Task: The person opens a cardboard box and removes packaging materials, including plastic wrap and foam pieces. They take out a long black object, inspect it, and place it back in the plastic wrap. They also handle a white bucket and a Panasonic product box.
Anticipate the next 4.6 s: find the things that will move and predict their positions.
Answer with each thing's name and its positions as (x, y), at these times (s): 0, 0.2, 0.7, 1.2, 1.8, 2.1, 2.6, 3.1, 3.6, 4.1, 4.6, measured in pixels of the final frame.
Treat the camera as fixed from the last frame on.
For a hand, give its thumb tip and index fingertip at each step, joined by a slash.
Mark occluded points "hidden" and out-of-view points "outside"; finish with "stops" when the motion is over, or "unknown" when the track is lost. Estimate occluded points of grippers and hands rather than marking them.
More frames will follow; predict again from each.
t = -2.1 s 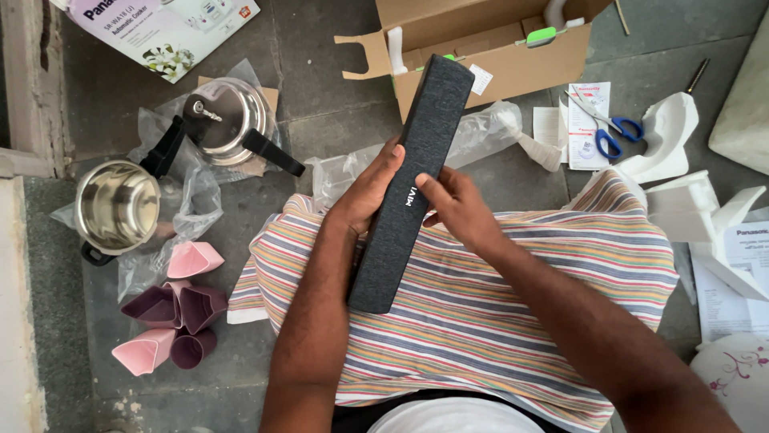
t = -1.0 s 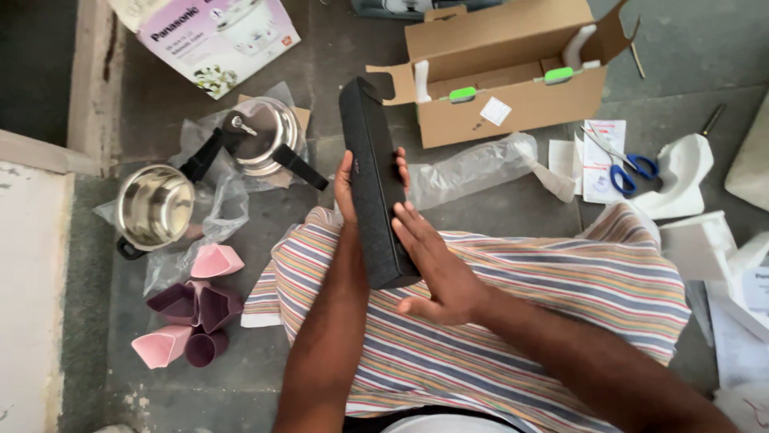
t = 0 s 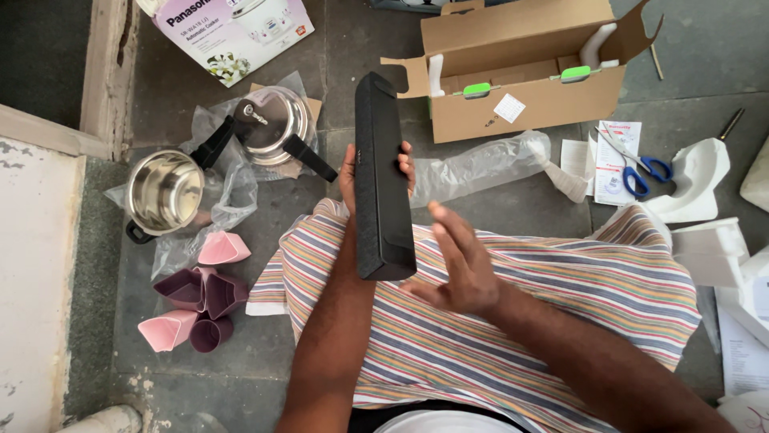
long black soundbar: (383, 178) (385, 178) (400, 189) (429, 213) (439, 211) (449, 177) (620, 82) (644, 77) (560, 110) (467, 274) (458, 290)
long clear plastic sleeve: (457, 172) (457, 172) (457, 172) (457, 172) (457, 172) (457, 172) (457, 172) (462, 169) (358, 132) (260, 162) (269, 176)
left hand: (351, 145)/(402, 144) (355, 146)/(408, 149) (373, 154)/(440, 151) (400, 170)/(439, 174) (415, 169)/(449, 180) (434, 155)/(421, 122) (521, 140)/(528, 105) (539, 145)/(517, 146) (331, 144)/(325, 133) (352, 162)/(346, 160) (356, 186)/(348, 177)
right hand: (397, 293)/(431, 229) (393, 311)/(405, 234) (401, 301)/(388, 219) (438, 190)/(470, 107) (437, 190)/(491, 118) (433, 213)/(473, 138) (579, 123)/(655, 51) (599, 115)/(684, 51) (549, 174)/(569, 91) (481, 312)/(481, 239) (452, 333)/(474, 251)

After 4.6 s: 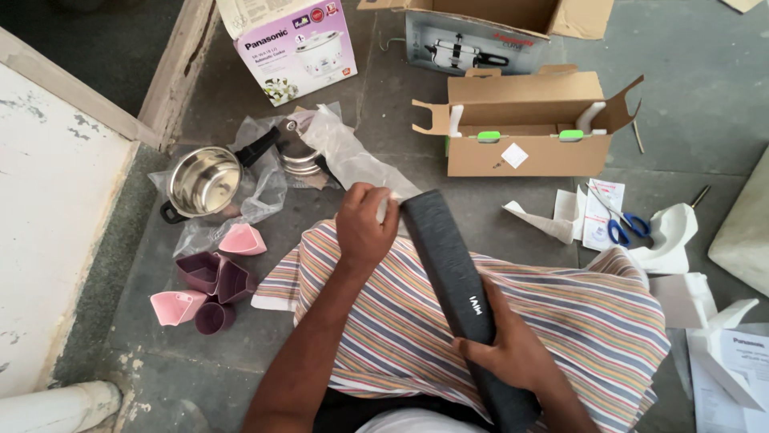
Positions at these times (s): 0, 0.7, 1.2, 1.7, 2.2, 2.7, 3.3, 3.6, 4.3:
long black soundbar: (466, 307) (443, 320) (455, 317) (458, 311) (455, 297) (435, 249) (435, 209) (439, 184) (451, 170)
long clear plastic sleeve: (354, 159) (362, 174) (365, 177) (401, 161) (433, 169) (402, 151) (438, 169) (456, 170) (465, 175)
left hand: (393, 199)/(387, 192) (390, 215)/(387, 212) (386, 234)/(390, 222) (414, 255)/(420, 247) (411, 222)/(385, 206) (398, 178)/(413, 180) (439, 223)/(448, 206) (448, 235)/(452, 212) (450, 254)/(455, 229)
right hand: (458, 343)/(484, 274) (446, 358)/(460, 281) (449, 357)/(461, 283) (453, 338)/(464, 282) (444, 329)/(469, 276) (499, 361)/(486, 287) (465, 325)/(499, 293) (471, 306)/(484, 257) (468, 293)/(486, 265)

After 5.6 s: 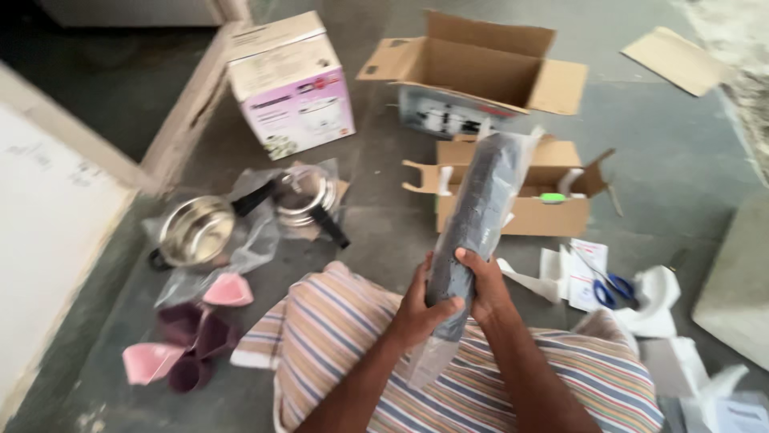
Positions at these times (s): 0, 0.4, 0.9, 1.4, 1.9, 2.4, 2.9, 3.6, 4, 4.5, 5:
long black soundbar: (473, 235) (530, 231) (552, 245) (551, 256) (556, 236) (534, 238) (506, 241) (527, 241) (530, 235) (532, 229) (554, 230)
long clear plastic sleeve: (469, 247) (526, 235) (550, 247) (546, 261) (555, 237) (523, 241) (498, 242) (518, 244) (523, 237) (520, 232) (544, 233)
long brown cardboard box with green tabs: (519, 189) (519, 189) (519, 189) (519, 189) (519, 189) (519, 189) (500, 178) (537, 177) stops
left hand: (456, 300)/(440, 255) (478, 327)/(474, 319) (458, 320)/(457, 320) (502, 332)/(501, 310) (468, 285)/(457, 265) (430, 232)/(423, 222) (446, 219)/(444, 196) (484, 245)/(487, 215) (478, 268)/(483, 226) (477, 260)/(478, 222) (512, 278)/(523, 240)
right hand: (462, 250)/(456, 238) (518, 236)/(499, 230) (568, 232)/(534, 224) (572, 235)/(545, 227) (561, 237)/(547, 222) (542, 221)/(553, 230) (511, 223)/(531, 254) (514, 226)/(539, 258) (516, 223)/(543, 257) (525, 190)/(549, 183) (655, 370)/(672, 363)

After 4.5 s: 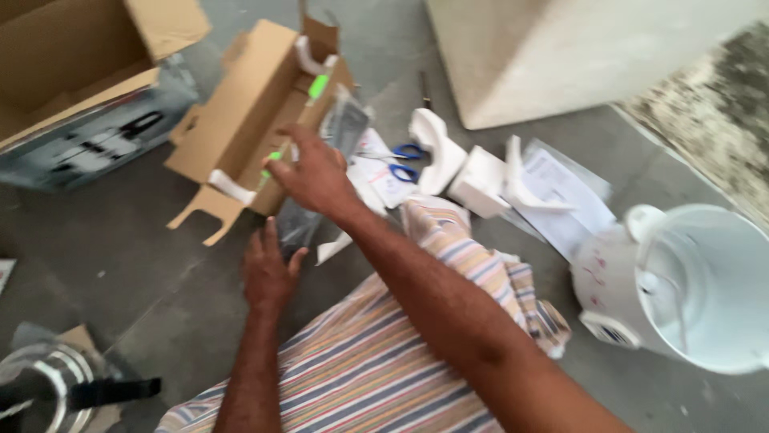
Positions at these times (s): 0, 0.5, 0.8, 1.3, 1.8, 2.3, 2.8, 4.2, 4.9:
long black soundbar: (322, 174) (233, 310) stops
long clear plastic sleeve: (315, 190) (230, 316) stops
left hand: (306, 252)/(269, 218) (346, 251)/(322, 213) (400, 253)/(371, 212) (616, 315)/(670, 279) (594, 282)/(632, 250) (300, 253)/(263, 217) (300, 255)/(299, 247) outside outside
right hand: (271, 166)/(286, 132) (497, 212)/(503, 194) (528, 245)/(556, 220) (627, 318)/(643, 304) (622, 296)/(664, 261) (321, 221)/(302, 170) (281, 239)/(263, 197) outside outside

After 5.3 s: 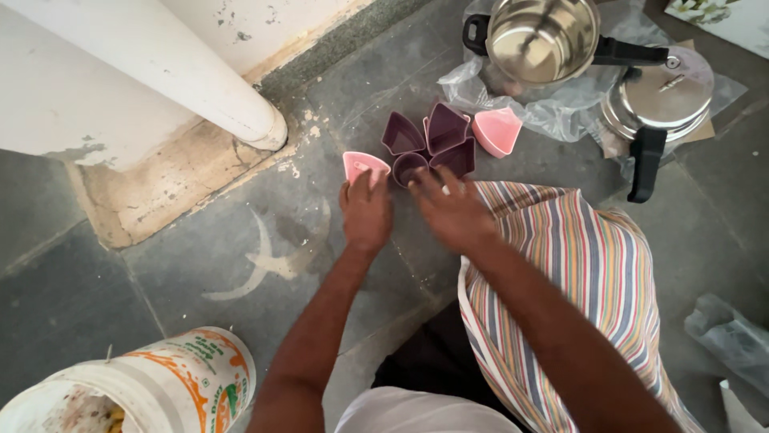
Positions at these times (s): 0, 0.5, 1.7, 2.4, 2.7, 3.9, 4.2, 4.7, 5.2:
pink wedge-shaped cup: (365, 168) (354, 166) (334, 152) (334, 152) (334, 152) (334, 152) hidden hidden hidden
dark purple wedge-shaped cup: (447, 125) (447, 125) (406, 84) (394, 83) (410, 74) (410, 74) hidden hidden hidden
left hand: (387, 198)/(384, 169) (390, 185)/(381, 159) (401, 108)/(394, 107) (397, 105)/(385, 88) (472, 113)/(477, 68) (521, 170)/(530, 144) (582, 172)/(603, 140) outside outside
right hand: (432, 211)/(414, 184) (415, 223)/(417, 215) (438, 152)/(455, 115) (455, 128)/(478, 92) (482, 116)/(507, 68) (568, 157)/(602, 126) (621, 236)/(684, 211) outside outside

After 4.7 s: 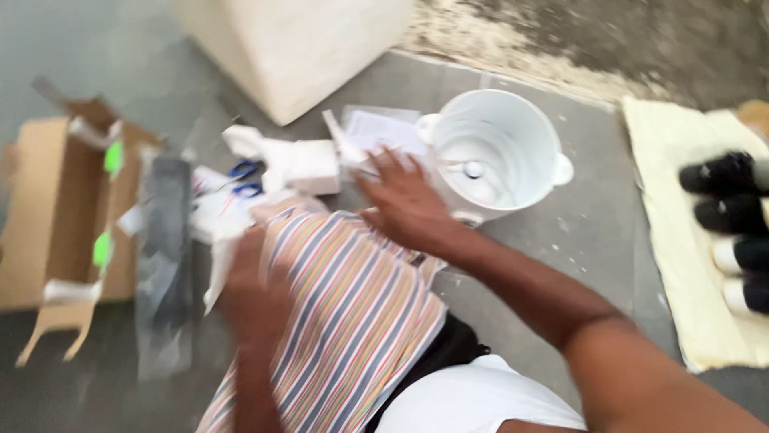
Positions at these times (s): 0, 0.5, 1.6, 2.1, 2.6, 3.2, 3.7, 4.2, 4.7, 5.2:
white floral rice cooker body with cord: (493, 154) (479, 155) (450, 176) (431, 161) (418, 143) (412, 157) (448, 187) (458, 211) (445, 193) (446, 176)
left hand: (283, 262)/(261, 234) (436, 220)/(457, 183) (421, 222)/(415, 216) (398, 191)/(369, 160) (387, 185)/(386, 176) (368, 193)/(366, 169) (387, 212)/(380, 179) (422, 219)/(430, 179) (414, 184)/(431, 151) (391, 168)/(385, 134)
right hand: (365, 218)/(356, 170) (466, 214)/(480, 218) (471, 174)/(468, 169) (566, 97)/(569, 90) (538, 93)/(534, 81) (554, 109)/(543, 113) (517, 151)/(509, 145) (488, 154)/(481, 158) (480, 124)/(473, 129) (485, 143)/(482, 149)

